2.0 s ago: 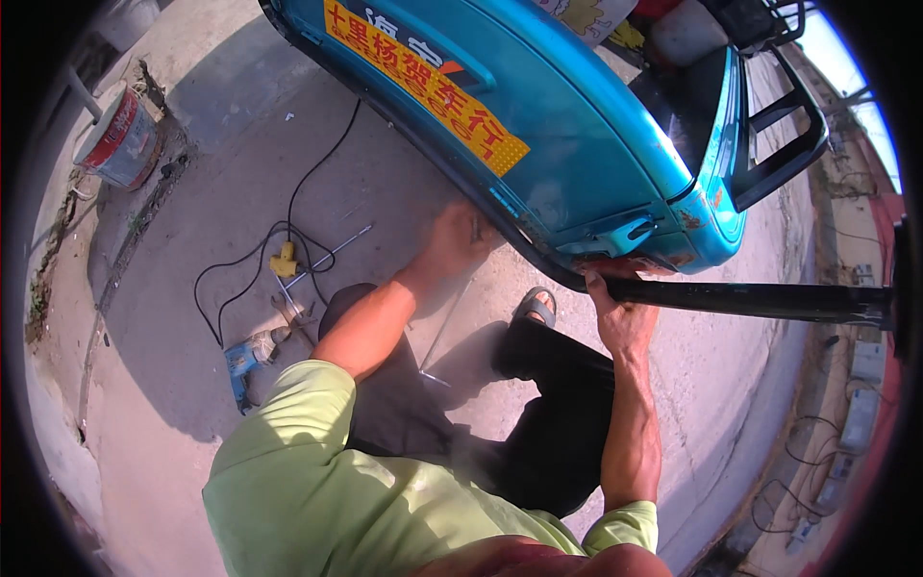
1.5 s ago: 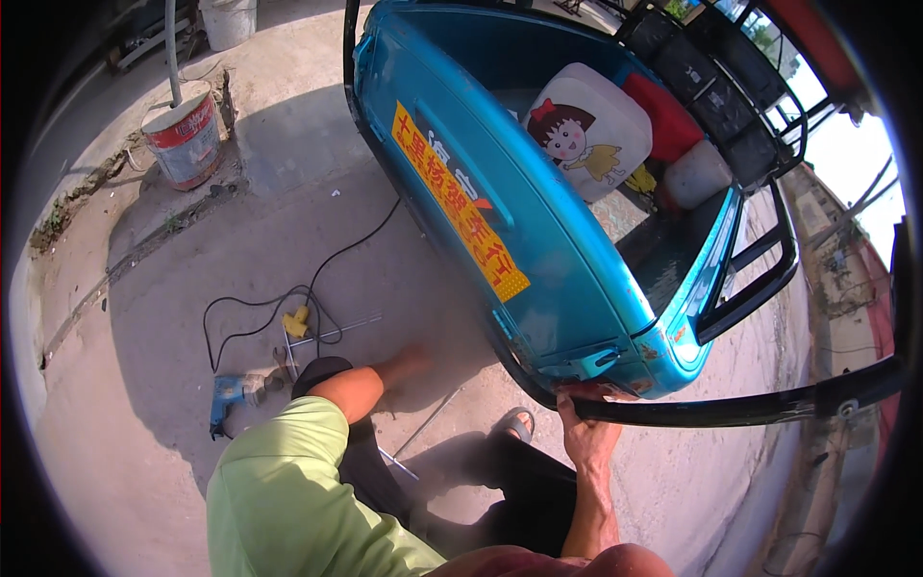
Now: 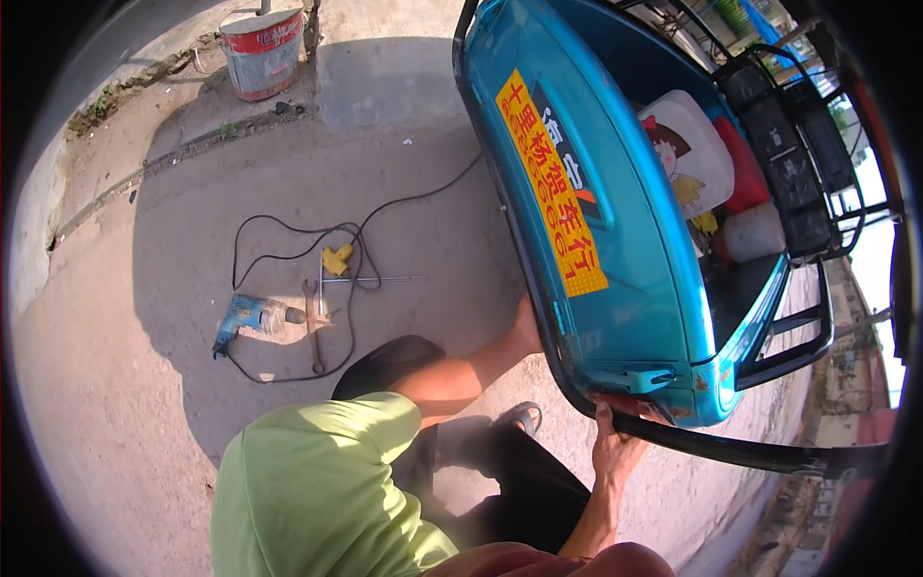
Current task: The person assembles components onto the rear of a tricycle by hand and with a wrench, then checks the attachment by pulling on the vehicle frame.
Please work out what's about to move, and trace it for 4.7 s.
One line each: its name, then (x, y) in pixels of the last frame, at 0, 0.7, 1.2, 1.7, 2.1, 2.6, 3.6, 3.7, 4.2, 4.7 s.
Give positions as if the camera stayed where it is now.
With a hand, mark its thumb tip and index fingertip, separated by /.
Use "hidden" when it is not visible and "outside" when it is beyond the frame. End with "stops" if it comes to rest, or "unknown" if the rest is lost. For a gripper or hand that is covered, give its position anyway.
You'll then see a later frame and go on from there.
right hand: (603, 408)/(611, 404) (610, 407)/(616, 405) (591, 400)/(573, 412) (615, 390)/(606, 405) (611, 395)/(604, 405) (615, 392)/(608, 402) (611, 397)/(605, 405) (611, 399)/(605, 407) (606, 396)/(600, 404) (603, 402)/(598, 402)

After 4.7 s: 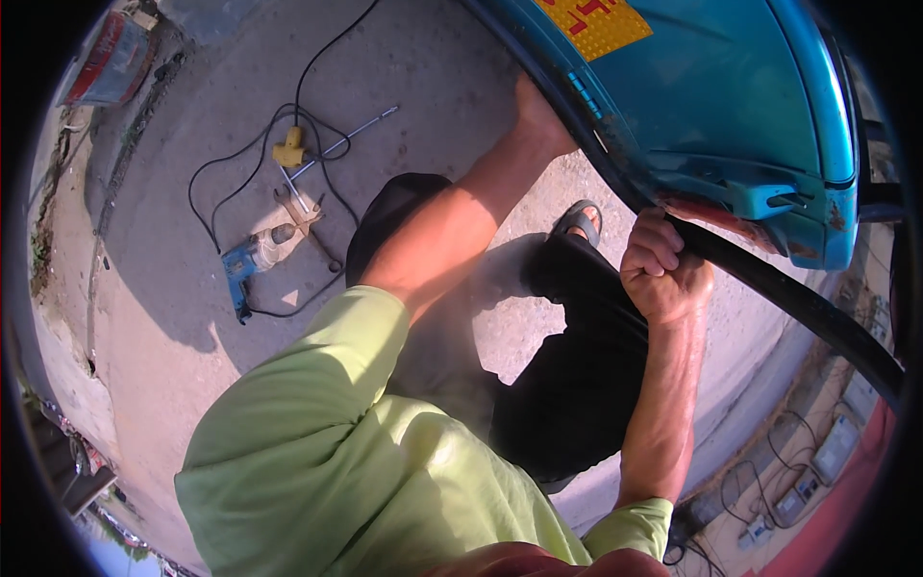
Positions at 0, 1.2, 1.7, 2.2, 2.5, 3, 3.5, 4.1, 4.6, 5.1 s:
left hand: (540, 47)/(595, 46) (536, 38)/(594, 39) (533, 38)/(587, 40) (538, 35)/(593, 39) (536, 40)/(591, 44) (534, 40)/(595, 40) (545, 46)/(585, 43) (537, 39)/(575, 46) (535, 38)/(569, 40) (523, 65)/(568, 73)
right hand: (679, 211)/(674, 217) (687, 220)/(638, 229) (704, 269)/(701, 260) (635, 225)/(637, 213) (611, 215)/(599, 220) (508, 217)/(507, 214) (531, 196)/(533, 190) (613, 162)/(597, 135) (577, 154)/(571, 131) (571, 144)/(560, 133)

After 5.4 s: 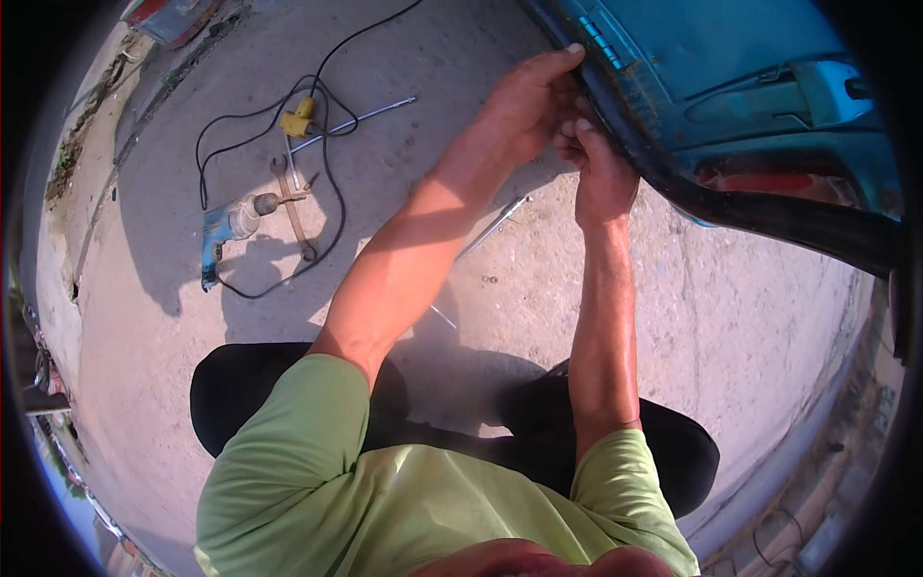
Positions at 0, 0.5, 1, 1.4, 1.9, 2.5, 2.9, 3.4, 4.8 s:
black tubular metal frame: (684, 195) (681, 192) (676, 186) (685, 200) (680, 169) (695, 188) (705, 191) (709, 189) (669, 184)
left hand: (575, 52)/(587, 74) (533, 24)/(589, 56) (515, 12)/(597, 10) (551, 20)/(637, 6) (550, 7)/(625, 5) (562, 9)/(629, 16) (564, 8)/(631, 13) (560, 7)/(628, 19) (405, 81)/(420, 105)
right hand: (586, 120)/(577, 105) (663, 122)/(642, 93) (612, 143)/(589, 134) unknown

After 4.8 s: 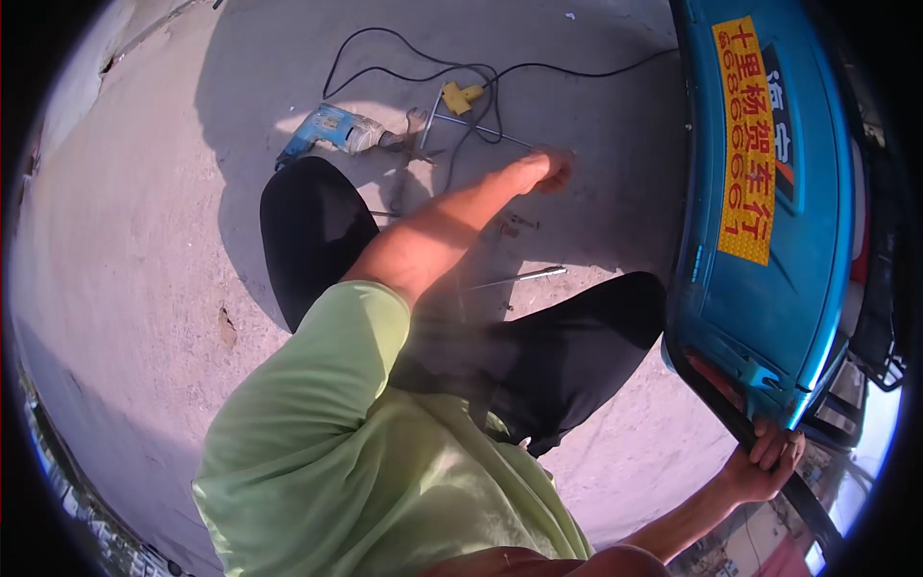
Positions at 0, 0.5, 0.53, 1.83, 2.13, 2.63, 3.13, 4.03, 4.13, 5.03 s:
black tubular metal frame: (675, 355) (678, 356) (675, 352) (726, 383) (725, 382) (723, 382) (710, 381) (676, 343) (678, 342) (688, 357)
left hand: (573, 152)/(568, 176) (447, 68)/(438, 79) (443, 71)/(434, 82) (376, 179)/(377, 183) (390, 188)/(389, 195) (399, 185)/(396, 185) (393, 180)/(394, 181) (377, 179)/(372, 188) (370, 177)/(366, 184) (343, 151)/(348, 140)
right hand: (793, 449)/(791, 436) (798, 455)/(792, 450) (797, 456)/(792, 455) (824, 462)/(820, 469) (824, 460)/(818, 470) (821, 464)/(818, 467) (812, 468)/(809, 471) (787, 465)/(789, 447) (786, 465)/(789, 445) (781, 460)/(784, 444)

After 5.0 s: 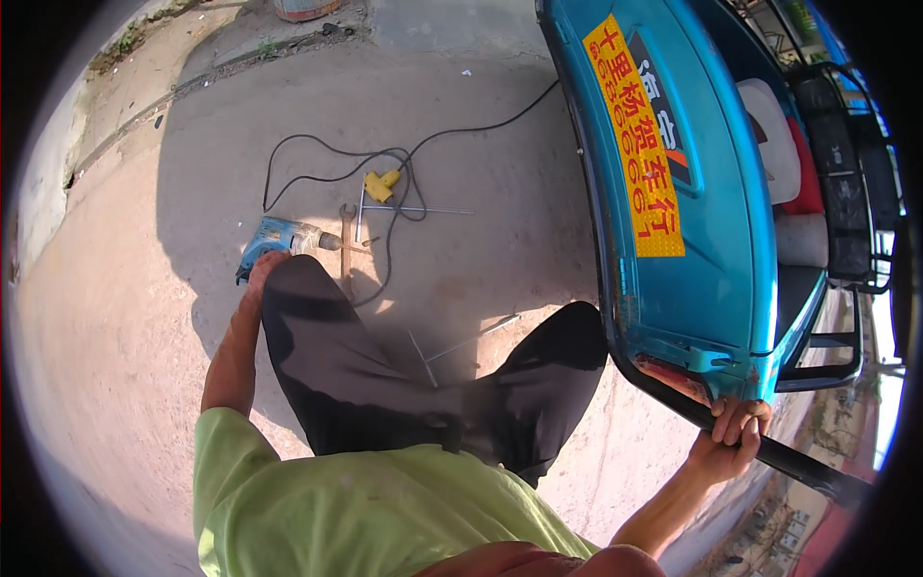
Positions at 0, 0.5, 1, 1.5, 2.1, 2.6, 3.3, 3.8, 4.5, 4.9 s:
long T-handle socket wrench: (407, 209) (407, 209) (407, 209) (407, 209) (409, 207) (411, 209) (397, 221) (401, 223) (371, 211) (378, 59)
black tubular metal frame: (625, 366) (625, 369) (625, 365) (626, 364) (625, 368) (619, 356) (649, 368) (673, 383) (670, 391) (657, 367)
left hand: (285, 262)/(287, 252) (364, 156)/(365, 168) (390, 208)/(380, 211) (414, 236)/(412, 233) (376, 203)/(373, 200) (366, 214)/(369, 205) (355, 223)/(352, 215) (360, 245)/(357, 244) (297, 170)/(286, 189) (320, 40)/(323, 51)
right hand: (756, 425)/(754, 410) (755, 422)/(748, 408) (760, 431)/(752, 419) (761, 433)/(758, 420) (759, 432)/(753, 432) (757, 431)/(751, 426) (745, 435)/(743, 420) (713, 435)/(717, 420) (709, 431)/(717, 419) (723, 429)/(721, 420)

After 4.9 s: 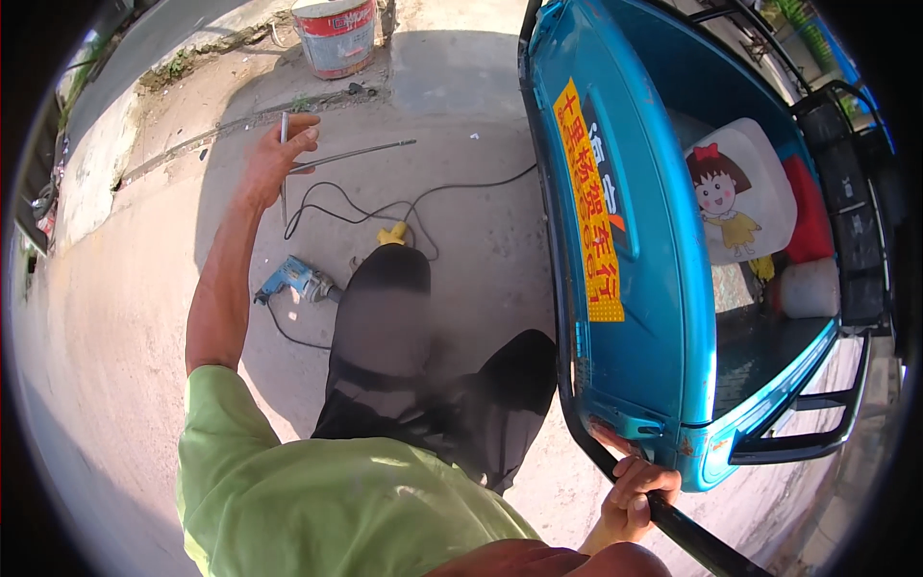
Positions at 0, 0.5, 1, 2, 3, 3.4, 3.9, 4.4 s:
long T-handle socket wrench: (343, 156) (423, 97) (432, 86) (436, 80) (443, 82) stops
black tubular metal frame: (575, 428) (568, 416) (568, 415) (571, 420) (567, 411) (568, 414) stops
left hand: (312, 129)/(318, 135) (395, 131)/(407, 124) (409, 112)/(420, 106) (408, 107)/(419, 100) (417, 86)/(413, 100) (410, 78)/(407, 101) (397, 61)/(408, 87) (385, 69)/(398, 92)
right hand: (640, 499)/(646, 488) (672, 501)/(664, 481) (677, 499)/(666, 483) (676, 500)/(665, 486) (676, 500)/(663, 486) (673, 497)/(664, 482) stops

